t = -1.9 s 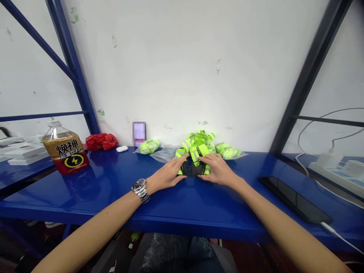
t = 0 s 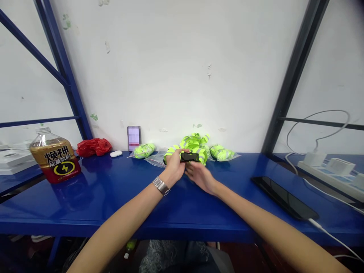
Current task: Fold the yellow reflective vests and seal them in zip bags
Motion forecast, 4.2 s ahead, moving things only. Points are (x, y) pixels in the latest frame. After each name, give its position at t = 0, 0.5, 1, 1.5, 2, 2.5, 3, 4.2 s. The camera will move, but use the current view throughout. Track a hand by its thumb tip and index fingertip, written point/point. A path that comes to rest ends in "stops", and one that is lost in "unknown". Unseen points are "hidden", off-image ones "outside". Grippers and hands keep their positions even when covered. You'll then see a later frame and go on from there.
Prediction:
yellow reflective strap vest with black buckle: (189, 152) (191, 155) (189, 156) (188, 159) stops
right hand: (189, 163)/(180, 160) (196, 167)/(193, 161) (190, 180)/(190, 183) (191, 194)/(192, 196) (189, 170)/(199, 180) (180, 175)/(186, 156) (187, 166)/(185, 163) (191, 180)/(187, 169)

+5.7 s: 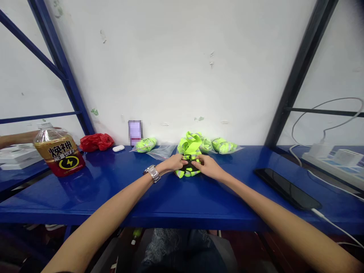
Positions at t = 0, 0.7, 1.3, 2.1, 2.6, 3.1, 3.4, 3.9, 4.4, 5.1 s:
yellow reflective strap vest with black buckle: (189, 155) (189, 154) (196, 162) (195, 159) (196, 159) (197, 158) (196, 158) (196, 158) (193, 165) (187, 166)
left hand: (186, 163)/(182, 165) (181, 168)/(186, 169) (186, 164)/(187, 161) (187, 162)/(186, 163) (188, 159)/(188, 161) (190, 166)/(190, 162) (191, 169)/(190, 164) (189, 169)/(188, 163) (186, 167)/(194, 163) (183, 162)/(186, 161)
right hand: (193, 163)/(195, 164) (193, 171)/(192, 165) (192, 167)/(193, 168) (190, 172)/(188, 165) (191, 173)/(191, 164) (194, 165)/(194, 162) (193, 171)/(193, 162) (201, 166)/(194, 161) (198, 168)/(193, 166) (194, 161)/(193, 159)

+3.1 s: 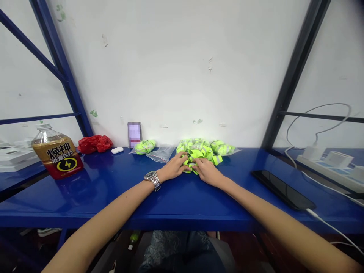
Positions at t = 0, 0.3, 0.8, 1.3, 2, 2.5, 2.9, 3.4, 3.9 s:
yellow reflective strap vest with black buckle: (196, 160) (195, 160) (195, 160) (192, 166) (186, 168) (186, 165) (187, 166) (189, 177) (193, 186)
left hand: (190, 168)/(189, 164) (190, 171)/(189, 166) (188, 170)/(188, 165) (185, 169)/(193, 165) (182, 164)/(185, 163) (179, 163)/(183, 157) (180, 162)/(183, 157) (177, 182)/(183, 180) (185, 195)/(187, 187)
right hand: (194, 167)/(193, 164) (193, 173)/(192, 164) (200, 168)/(193, 163) (197, 170)/(193, 168) (193, 163)/(192, 161) (190, 165)/(190, 166) (190, 163)/(190, 158) (200, 158)/(198, 162) (192, 184)/(189, 178)

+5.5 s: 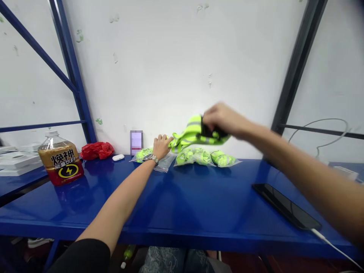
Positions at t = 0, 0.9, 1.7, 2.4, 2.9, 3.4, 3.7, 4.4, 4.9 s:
yellow reflective strap vest with black buckle: (198, 133) (175, 173) (173, 169) (173, 168) (169, 166) (171, 165) (173, 165) (175, 169) (176, 171)
left hand: (171, 146)/(173, 141) (174, 156)/(174, 152) (182, 197)/(188, 193) (178, 163)/(176, 165) (167, 176)/(171, 172) (170, 171)/(171, 167) (170, 179)/(176, 176) (180, 182)/(180, 183) (187, 191)/(186, 175)

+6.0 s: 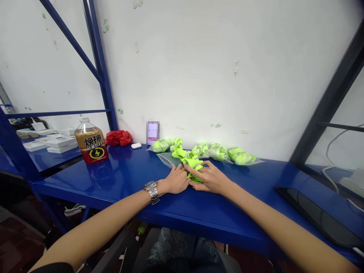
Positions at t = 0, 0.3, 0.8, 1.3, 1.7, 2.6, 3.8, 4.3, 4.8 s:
yellow reflective strap vest with black buckle: (188, 162) (187, 163) (187, 164) (188, 163) (187, 161) (186, 165) (187, 163) (192, 167) (193, 168)
left hand: (190, 179)/(189, 179) (187, 179)/(187, 179) (193, 185)/(190, 178) (192, 185)/(189, 179) (190, 181)/(187, 177) (187, 172)/(184, 178) (188, 184)/(186, 176) (182, 176)/(188, 176) (188, 170)/(192, 166)
right hand: (192, 182)/(186, 168) (189, 171)/(187, 164) (190, 170)/(187, 167) (194, 188)/(189, 169) (197, 179)/(195, 163) (194, 175)/(191, 172) (196, 176)/(193, 172) (199, 176)/(201, 182) (200, 170)/(202, 165)

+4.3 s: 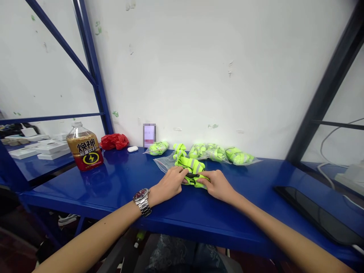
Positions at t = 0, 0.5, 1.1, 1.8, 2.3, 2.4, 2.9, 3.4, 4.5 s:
yellow reflective strap vest with black buckle: (191, 170) (191, 170) (189, 164) (194, 173) (196, 173) (197, 174) (198, 173) (195, 179) (195, 175)
empty clear zip bag: (164, 163) (164, 163) (164, 163) (175, 159) stops
left hand: (181, 179)/(187, 179) (187, 173)/(190, 168) (188, 173)/(187, 172) (178, 155)/(178, 160) (197, 191)/(196, 182) (198, 190)/(195, 183) (197, 188)/(195, 182) (189, 180)/(194, 179) (192, 180)/(194, 170)
right hand: (198, 179)/(200, 184) (198, 172)/(200, 167) (188, 181)/(189, 170) (196, 187)/(195, 176) (198, 189)/(196, 179) (202, 193)/(198, 177) (212, 185)/(201, 178) (202, 182)/(208, 187) (200, 191)/(198, 172)

